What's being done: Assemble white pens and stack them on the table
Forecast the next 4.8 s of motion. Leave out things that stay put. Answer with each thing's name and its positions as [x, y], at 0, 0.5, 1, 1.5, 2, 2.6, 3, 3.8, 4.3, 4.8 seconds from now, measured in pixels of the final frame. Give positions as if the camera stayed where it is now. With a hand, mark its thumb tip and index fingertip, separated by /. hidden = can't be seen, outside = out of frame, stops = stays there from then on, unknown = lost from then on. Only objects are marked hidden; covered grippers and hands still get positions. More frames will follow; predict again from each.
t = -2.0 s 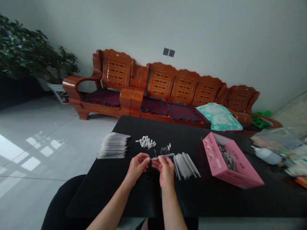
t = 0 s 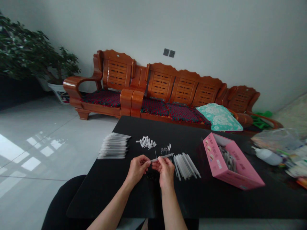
translucent white pen: [162, 158] [169, 162] [166, 165] [166, 165] [166, 165] [166, 165] [167, 165] [161, 163] [149, 165] [149, 164]
small white pen cap: [138, 141] [138, 141] [138, 141] hidden hidden [139, 143] [142, 144] [145, 154] [140, 154] [142, 154]
left hand: [152, 161]/[150, 164] [140, 156]/[140, 154] [141, 154]/[142, 151] [140, 147]/[143, 141] [139, 146]/[143, 141] [138, 147]/[140, 144] [142, 145]/[143, 144] [146, 156]/[147, 153] [140, 151]/[141, 151] [144, 153]/[146, 151]
right hand: [159, 156]/[159, 158] [167, 159]/[167, 162] [164, 164]/[164, 167] [164, 164]/[164, 168] [164, 163]/[164, 168] [164, 164]/[164, 167] [164, 164]/[164, 168] [160, 163]/[158, 163] [151, 165]/[147, 167] [150, 164]/[148, 172]

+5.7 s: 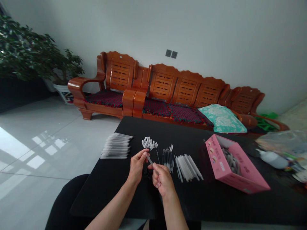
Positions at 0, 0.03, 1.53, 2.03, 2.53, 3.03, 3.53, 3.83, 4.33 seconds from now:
translucent white pen: [152, 164] [152, 164] [114, 157] stops
translucent white pen barrel: [179, 170] [179, 170] [177, 166] [174, 166] [174, 168] [174, 167] [174, 167] [176, 166] [175, 157]
thin ink refill: [158, 158] [158, 158] [158, 158] [158, 158] [158, 158] [161, 162] [159, 155] [156, 156] [153, 163]
left hand: [147, 153]/[148, 150] [147, 153]/[148, 150] [106, 144]/[103, 142] [114, 144]/[112, 139] [143, 155]/[144, 152] [162, 160]/[158, 159] [156, 156]/[156, 157] [154, 157]/[154, 157] [150, 164]/[151, 164]
right hand: [154, 162]/[149, 167] [154, 162]/[149, 167] [181, 172]/[180, 174] [175, 169]/[174, 171] [173, 169]/[173, 172] [172, 167]/[172, 171] [173, 168]/[172, 171] [173, 167]/[172, 169] [170, 158]/[171, 157]

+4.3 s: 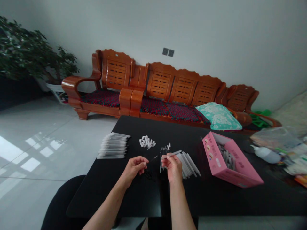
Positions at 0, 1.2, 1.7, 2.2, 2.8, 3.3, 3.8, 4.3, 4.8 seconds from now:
translucent white pen barrel: [172, 155] [154, 159] [172, 161] [168, 163] stops
small white pen cap: hidden hidden hidden hidden hidden [147, 148] [145, 152] [144, 154] [146, 156]
left hand: [147, 163]/[148, 163] [142, 150]/[149, 148] [142, 162]/[143, 161] [146, 155]/[148, 154] [150, 151]/[153, 148] [147, 152]/[150, 151] [146, 151]/[147, 149] [146, 152]/[144, 151] [147, 155]/[145, 153]
right hand: [167, 156]/[168, 155] [149, 161]/[149, 161] [170, 163]/[169, 162] [167, 163]/[166, 163] stops

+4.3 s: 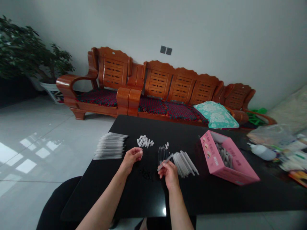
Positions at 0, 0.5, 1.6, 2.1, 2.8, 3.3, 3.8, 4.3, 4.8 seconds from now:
pile of small black pen tips: [146, 174] [146, 174] [146, 174] [144, 171] [143, 167] [142, 165] [142, 165] hidden hidden
small black pen tip: hidden hidden hidden hidden hidden hidden [158, 169] [151, 169] [143, 160]
left hand: [143, 152]/[142, 151] [144, 155]/[143, 153] [143, 168]/[146, 164] [163, 186]/[166, 181] [153, 164]/[153, 166] [140, 154]/[142, 154] [158, 171]/[159, 170] [152, 169]/[152, 169] [142, 160]/[141, 158]
right hand: [163, 163]/[163, 164] [163, 162]/[163, 163] [165, 162]/[164, 163] [170, 163]/[170, 162] [170, 163]/[169, 162] [169, 163]/[169, 162] [171, 163]/[170, 162] [170, 163]/[170, 162] [159, 159]/[160, 158]

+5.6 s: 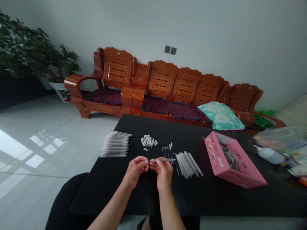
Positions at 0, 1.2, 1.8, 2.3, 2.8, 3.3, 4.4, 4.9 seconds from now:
translucent white pen barrel: [162, 160] [162, 160] [162, 160] [161, 161] [161, 161] [161, 161] [161, 162] [156, 161]
left hand: [149, 162]/[147, 161] [149, 157]/[149, 164] [151, 160]/[149, 162] [151, 160]/[149, 155] [151, 161]/[149, 154] [150, 160]/[149, 155] [146, 151]/[147, 151] [144, 149]/[146, 151]

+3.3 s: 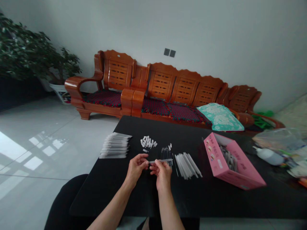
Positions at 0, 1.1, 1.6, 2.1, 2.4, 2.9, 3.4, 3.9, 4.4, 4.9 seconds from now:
translucent white pen barrel: [161, 162] [160, 163] [155, 162] [150, 161] [150, 162] [149, 161] [147, 161] [147, 162] [112, 157] [112, 157]
left hand: [149, 161]/[148, 156] [146, 152]/[146, 152] [143, 150]/[145, 152] [143, 150]/[145, 152] [144, 151]/[146, 152] [144, 151]/[146, 152] [142, 151]/[144, 151] [142, 153]/[144, 152] [103, 145]/[101, 145] [103, 146]/[100, 146]

